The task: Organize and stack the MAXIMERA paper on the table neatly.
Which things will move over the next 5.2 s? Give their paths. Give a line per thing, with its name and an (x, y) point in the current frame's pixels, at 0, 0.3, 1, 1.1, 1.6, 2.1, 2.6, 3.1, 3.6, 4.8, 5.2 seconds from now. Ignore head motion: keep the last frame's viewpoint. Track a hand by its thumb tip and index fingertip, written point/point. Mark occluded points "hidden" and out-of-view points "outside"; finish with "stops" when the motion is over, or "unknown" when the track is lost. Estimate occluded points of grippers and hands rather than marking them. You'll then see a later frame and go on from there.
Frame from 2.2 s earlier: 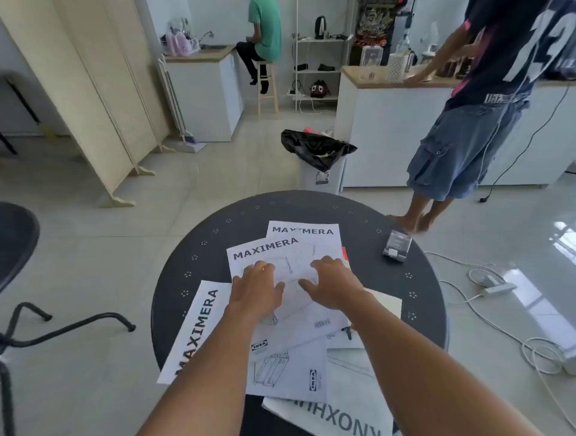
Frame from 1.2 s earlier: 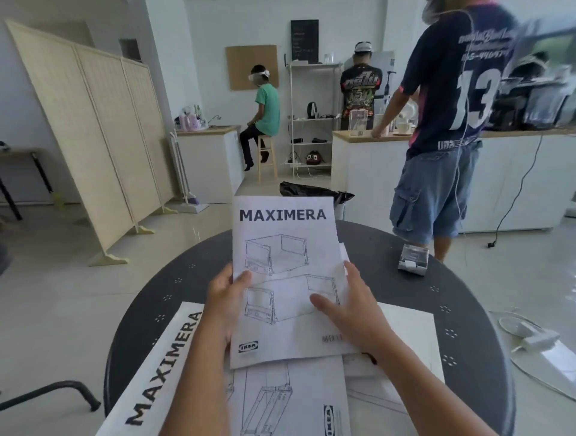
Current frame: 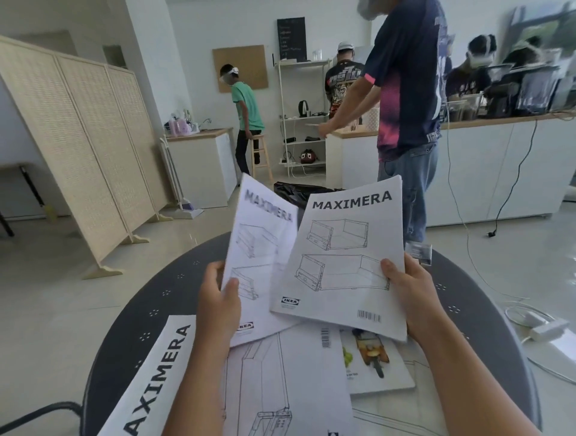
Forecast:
white MAXIMERA manual: (347, 256) (349, 255) (351, 254) (355, 249) (333, 345) hidden hidden hidden hidden hidden hidden
white MAXIMERA manual: (259, 256) (192, 237) (256, 245) (275, 251) (307, 256) (318, 206) (319, 221) (321, 214) (317, 211) (318, 235) (318, 243)
white MAXIMERA manual: (241, 387) (241, 387) (241, 387) (241, 387) (241, 387) (241, 387) (241, 387) (241, 387) (241, 387) (217, 435) outside
left hand: (232, 276)/(231, 264) (183, 281)/(174, 260) (222, 275)/(221, 255) (234, 276)/(237, 258) (262, 276)/(258, 248) (260, 255)/(246, 228) (265, 269)/(257, 239) (267, 266)/(274, 248) (264, 265)/(269, 248) (210, 342)/(196, 322) (145, 416)/(110, 404)
right hand: (384, 260)/(381, 247) (391, 256)/(385, 245) (384, 253)/(379, 247) (381, 251)/(375, 246) (360, 249)/(343, 254) (366, 247)/(361, 236) (363, 253)/(359, 238) (365, 247)/(359, 244) (360, 248)/(356, 244) (347, 273)/(347, 260) (344, 281)/(344, 266)

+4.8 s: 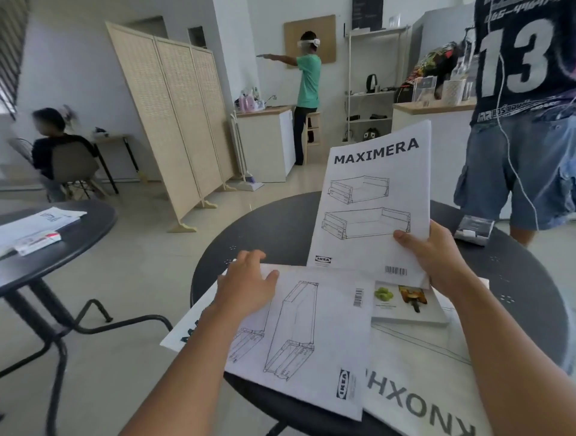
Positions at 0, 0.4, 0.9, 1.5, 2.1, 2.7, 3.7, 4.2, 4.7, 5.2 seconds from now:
white MAXIMERA manual: (372, 205) (371, 216) (370, 218) (388, 209) (384, 210) (389, 207) hidden hidden hidden hidden
white MAXIMERA manual: (281, 324) (277, 333) (302, 335) (313, 337) (334, 325) (321, 278) (357, 240) (361, 212) (368, 189) (364, 183)
left hand: (276, 268)/(265, 255) (231, 305)/(207, 296) (225, 280)/(221, 261) (249, 260)/(250, 236) (284, 278)/(283, 267) (280, 243)/(280, 234) (324, 224)/(317, 212) (325, 231)/(321, 215) (332, 217)/(324, 207) (334, 220)/(324, 203)
right hand: (395, 231)/(397, 220) (392, 236)/(394, 225) (392, 239)/(392, 228) (408, 230)/(407, 220) (403, 233)/(400, 221) (398, 234)/(398, 222) (417, 208)/(381, 224) (398, 224)/(400, 212) (415, 204)/(410, 214) (406, 213)/(406, 202)

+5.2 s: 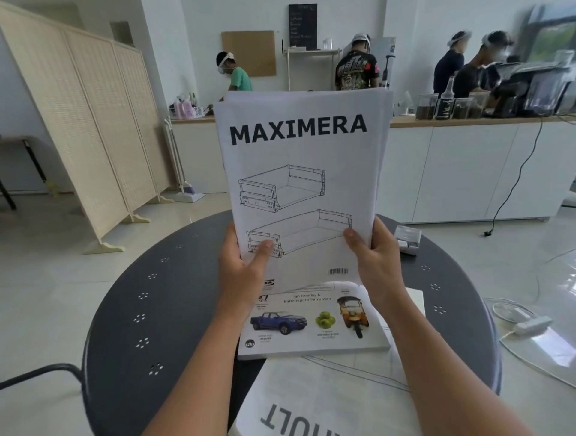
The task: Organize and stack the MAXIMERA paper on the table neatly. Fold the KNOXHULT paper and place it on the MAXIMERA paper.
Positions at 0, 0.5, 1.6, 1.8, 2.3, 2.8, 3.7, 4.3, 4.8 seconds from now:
white MAXIMERA manual: (301, 198) (306, 198) (311, 258) (313, 271) (285, 303) (290, 309) stops
off-white KNOXHULT manual: (335, 387) (335, 387) (335, 387) (335, 387) (335, 387) (335, 387) (333, 383) (391, 364) (486, 304)
left hand: (271, 240)/(260, 221) (270, 239)/(267, 230) (296, 376)/(260, 307) (290, 369)/(259, 306) (286, 395)/(255, 312) (286, 380)/(257, 311) stops
right hand: (346, 228)/(345, 217) (346, 228)/(344, 222) (349, 263)/(346, 262) (354, 281)/(350, 275) (329, 278)/(348, 293) (390, 325)/(422, 319) (386, 353)/(382, 340) (435, 371)/(428, 356) (532, 328)/(527, 318)

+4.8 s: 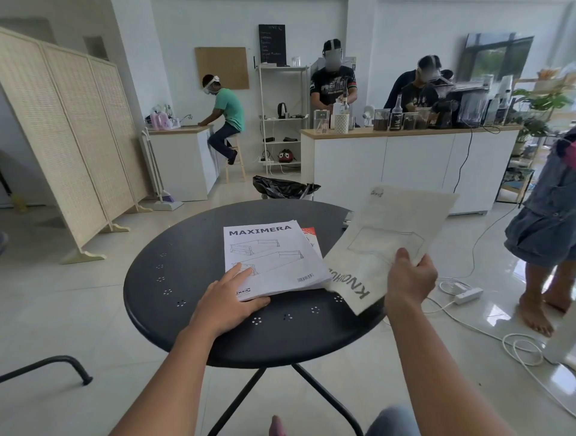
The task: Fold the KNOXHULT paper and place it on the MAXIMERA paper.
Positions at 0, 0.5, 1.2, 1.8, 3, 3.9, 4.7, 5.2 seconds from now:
off-white KNOXHULT manual: (387, 245) (371, 233) (281, 264) (245, 247) (269, 252) (250, 257) (267, 252) (269, 257)
left hand: (269, 297)/(250, 264) (271, 298)/(250, 265) (229, 266)/(234, 265) (224, 274)/(215, 267) (211, 267)/(199, 264) (220, 278)/(187, 253) (239, 271)/(239, 287) (285, 298)/(290, 286)
right hand: (406, 252)/(403, 247) (396, 243)/(397, 240) (309, 254)/(305, 249) (285, 272)/(280, 255) (329, 246)/(313, 248) (311, 257)/(313, 256) (319, 268)/(321, 256) (314, 261)/(319, 265)

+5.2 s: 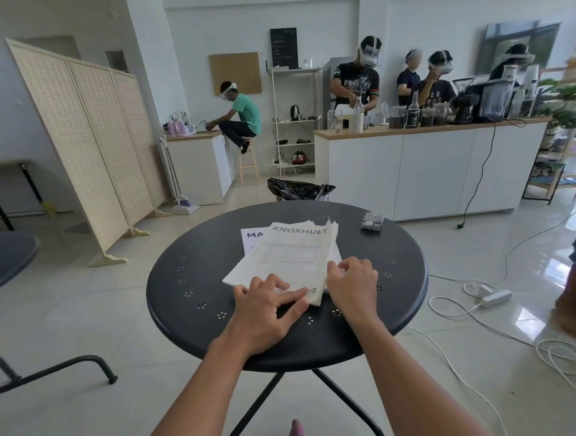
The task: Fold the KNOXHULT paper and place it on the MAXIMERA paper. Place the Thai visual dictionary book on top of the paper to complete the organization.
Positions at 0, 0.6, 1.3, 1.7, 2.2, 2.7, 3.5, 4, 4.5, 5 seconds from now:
white MAXIMERA manual: (256, 245) (256, 245) (278, 189) (258, 144) hidden hidden hidden hidden hidden hidden
off-white KNOXHULT manual: (288, 259) (298, 265) (302, 245) (307, 184) (288, 190) (292, 186) (318, 221) (314, 219) (319, 214) (320, 217)
Thai visual dictionary book: (299, 275) (299, 275) (299, 275) (299, 275) (299, 275) (299, 275) (297, 268) (307, 266) (303, 257) (220, 215)
left hand: (306, 301)/(310, 289) (261, 282)/(248, 289) (263, 272)/(265, 254) (264, 228)/(265, 207) (267, 218)/(261, 210) (264, 217)/(266, 210) (281, 259)/(263, 247) (287, 264)/(282, 247) (281, 265)/(284, 240) (231, 235)/(209, 218)
right hand: (334, 263)/(339, 267) (329, 273)/(336, 273) (336, 262)/(347, 250) (337, 203)/(341, 191) (324, 208)/(321, 204) (330, 207)/(326, 204) (347, 227)/(339, 221) (346, 225)/(337, 219) (349, 225)/(344, 215) (349, 228)/(342, 217)

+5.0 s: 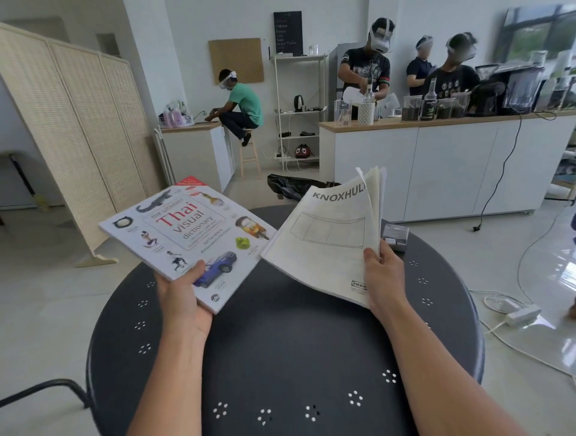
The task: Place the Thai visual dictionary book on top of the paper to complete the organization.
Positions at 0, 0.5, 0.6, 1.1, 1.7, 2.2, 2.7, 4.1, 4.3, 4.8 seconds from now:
off-white KNOXHULT manual: (328, 236) (321, 244) (319, 244) (331, 219) (282, 141) (284, 140) (280, 142) hidden hidden hidden
Thai visual dictionary book: (189, 238) (197, 230) (208, 231) (266, 238) (288, 231) (290, 228) (287, 229) (214, 282) stops
left hand: (206, 264)/(177, 239) (205, 261)/(182, 236) (212, 263)/(192, 236) (244, 279)/(230, 242) (258, 273)/(237, 229) (258, 261)/(251, 239) (251, 271)/(248, 249) (202, 346)/(171, 286) (200, 342)/(170, 288) (202, 331)/(169, 287)
right hand: (367, 252)/(358, 238) (359, 253)/(355, 234) (359, 251)/(350, 233) (345, 244)/(335, 229) (339, 246)/(341, 227) (337, 245)/(336, 233) (331, 255)/(336, 233) (243, 333)/(254, 284) (249, 330)/(255, 286) (248, 331)/(258, 294)

